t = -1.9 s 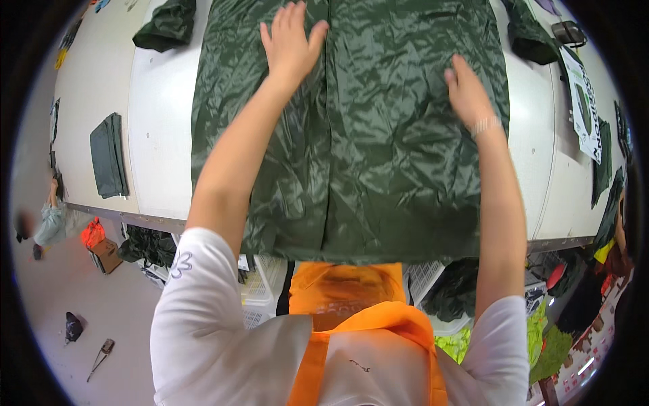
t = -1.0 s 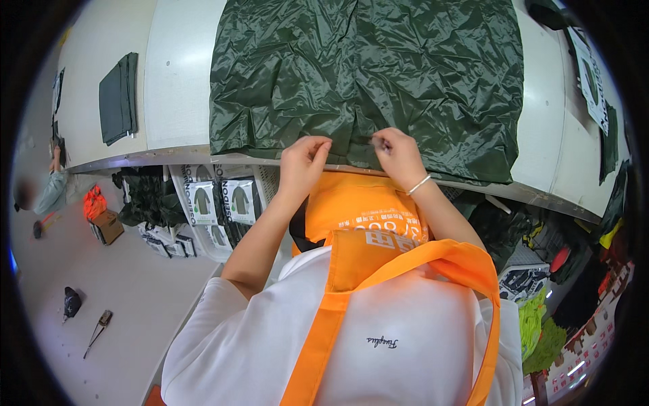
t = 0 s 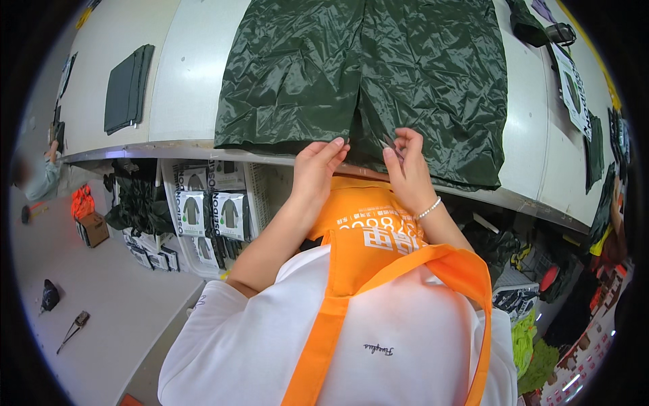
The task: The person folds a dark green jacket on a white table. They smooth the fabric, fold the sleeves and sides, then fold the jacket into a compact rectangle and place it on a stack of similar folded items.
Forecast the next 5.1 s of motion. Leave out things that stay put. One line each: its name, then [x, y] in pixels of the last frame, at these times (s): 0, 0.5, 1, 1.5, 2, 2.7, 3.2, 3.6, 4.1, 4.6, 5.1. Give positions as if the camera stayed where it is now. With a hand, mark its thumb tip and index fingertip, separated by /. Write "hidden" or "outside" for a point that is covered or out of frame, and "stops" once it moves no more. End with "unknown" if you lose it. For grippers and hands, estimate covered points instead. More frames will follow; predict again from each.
dark green jacket: [365, 76] [369, 80] [377, 64] [425, 28] [414, 26] [357, 96] [487, 320] [483, 404] [350, 71] [320, 64] [326, 60]
small thread snips: [393, 149] [377, 145] [452, 138] [552, 145] [556, 144] [563, 142] stops
left hand: [338, 141]/[338, 142] [354, 143]/[356, 143] [306, 182]/[305, 188] [422, 112]/[410, 114] [418, 188]/[411, 156] [476, 111]/[473, 108] outside [416, 346]/[451, 360] [205, 216]/[211, 199] [209, 87]/[181, 87] outside/[184, 1]
right hand: [385, 152]/[394, 139] [372, 153]/[380, 141] [452, 142]/[462, 131] [551, 148]/[554, 147] [555, 72]/[557, 72] [474, 113]/[458, 109] [518, 262]/[522, 252] unknown

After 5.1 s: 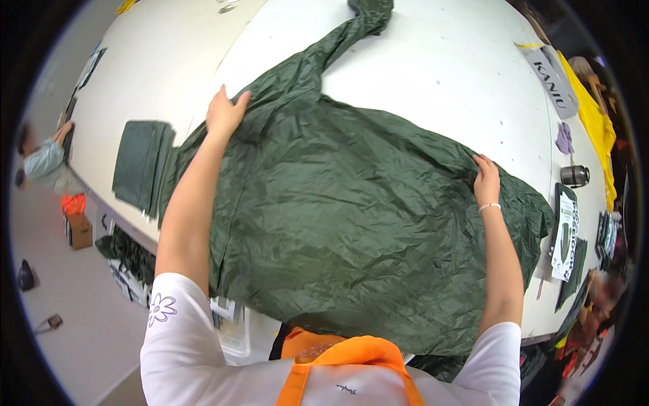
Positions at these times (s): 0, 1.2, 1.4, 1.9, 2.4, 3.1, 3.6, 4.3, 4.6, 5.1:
dark green jacket: [350, 218] [319, 211] [325, 212] [322, 225] [330, 226] [388, 236] [360, 233] [350, 248] [367, 205] [367, 188]
left hand: [245, 96]/[217, 87] [221, 216]/[201, 195] [224, 176]/[205, 158] [169, 209]/[170, 214] [213, 274]/[213, 273] [165, 262]/[172, 265] [159, 277]/[166, 277] [138, 288]/[152, 282] [110, 168]/[132, 165] [189, 204]/[172, 190]
right hand: [478, 169]/[475, 159] [433, 252]/[449, 232] [446, 208]/[458, 189] [373, 261]/[381, 237] [372, 256]/[381, 234] [494, 330]/[490, 334] [455, 348]/[464, 333] [491, 333]/[491, 331] [550, 242]/[552, 235] [459, 246]/[468, 225]

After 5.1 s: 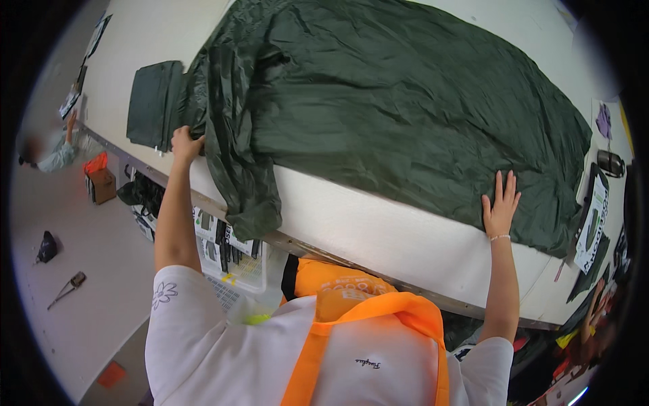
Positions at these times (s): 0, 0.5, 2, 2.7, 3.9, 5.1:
dark green jacket: [390, 117] [347, 159] [345, 180] [404, 200] [392, 146] [463, 238]
left hand: [202, 138]/[185, 127] [190, 180]/[189, 174] [199, 170]/[188, 166] [324, 175]/[321, 143] [281, 41]/[245, 18] [196, 198]/[178, 174]
right hand: [487, 195]/[499, 174] [494, 230]/[511, 210] [402, 243]/[410, 211] [503, 260]/[498, 269] [535, 142]/[532, 115] [517, 291]/[531, 288]

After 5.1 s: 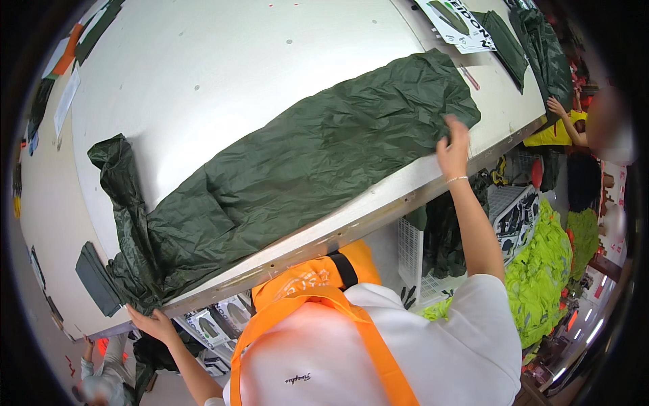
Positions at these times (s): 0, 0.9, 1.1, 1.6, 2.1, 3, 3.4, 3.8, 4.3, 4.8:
dark green jacket: [299, 162] [321, 152] [278, 178] [226, 206] [151, 261] [193, 234] [181, 232] [153, 266] [223, 209] [245, 194]
left hand: [151, 311]/[127, 304] [242, 224]/[213, 201] [249, 215]/[218, 193] [257, 215]/[224, 191] [120, 287]/[107, 273] [119, 258]/[118, 248] [118, 254]/[115, 252] [118, 270]/[117, 267] [187, 238]/[154, 224] [137, 249]/[118, 253]
right hand: [443, 136]/[450, 117] [404, 61]/[406, 47] [434, 70]/[436, 55] [202, 75]/[193, 59] [113, 128]/[119, 114] [341, 104]/[360, 108] [529, 243]/[527, 237] [586, 268]/[589, 247] [332, 99]/[346, 99] [294, 169]/[282, 142]

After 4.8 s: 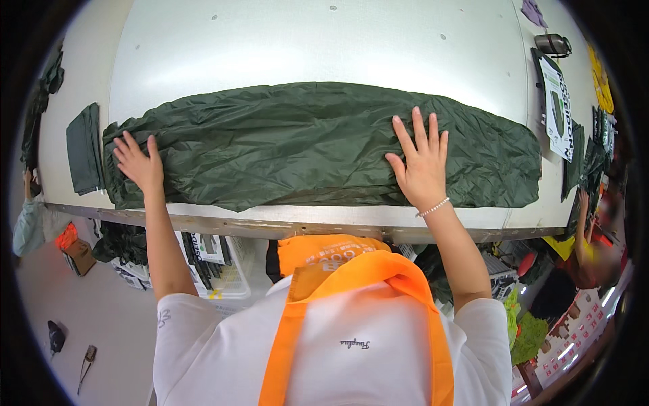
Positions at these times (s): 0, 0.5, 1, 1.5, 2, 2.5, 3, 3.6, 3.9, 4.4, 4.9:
dark green jacket: [324, 145] [358, 130] [317, 123] [221, 160] [209, 109] [233, 121] [225, 133] [183, 144] [183, 132] [158, 159] [147, 166]
left hand: [151, 137]/[125, 132] [238, 92]/[218, 64] [357, 136]/[336, 95] [309, 124]/[306, 100] [304, 130]/[300, 107] [346, 181]/[340, 156] [366, 220]/[345, 208] [106, 139]/[104, 140] [122, 92]/[124, 99] [119, 132]/[119, 133] [116, 134]/[117, 135]
right hand: [390, 153]/[396, 122] [407, 141]/[422, 115] [497, 171]/[487, 162] unknown

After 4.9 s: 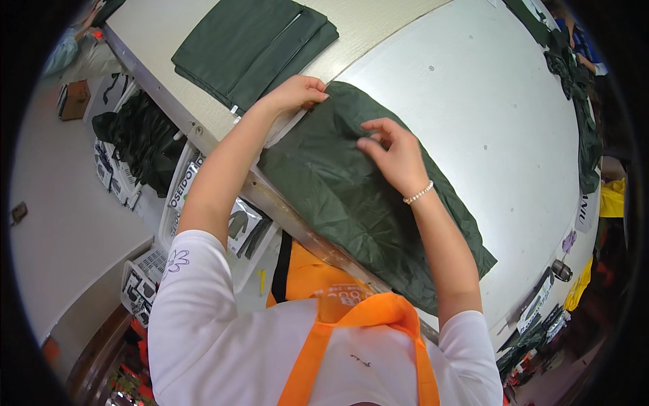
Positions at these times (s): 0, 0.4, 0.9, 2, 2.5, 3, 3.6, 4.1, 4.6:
dark green jacket: [365, 193] [370, 192] [383, 193] [390, 209] [383, 214] [368, 191] [370, 185] [369, 188] [382, 207]
left hand: [330, 96]/[325, 96] [252, 149]/[243, 147] [309, 159]/[303, 155] [375, 253]/[378, 246] [307, 231]/[304, 218] [309, 189]/[287, 183] [310, 183]/[311, 172] [297, 184]/[301, 165] [274, 178]/[297, 178]
right hand: [364, 141]/[369, 130] [362, 126]/[390, 102] [465, 190]/[467, 170] [398, 286]/[400, 264] [409, 268]/[416, 251] [373, 134]/[399, 90] [386, 115]/[385, 106] [392, 124]/[375, 92] [382, 111]/[397, 112]

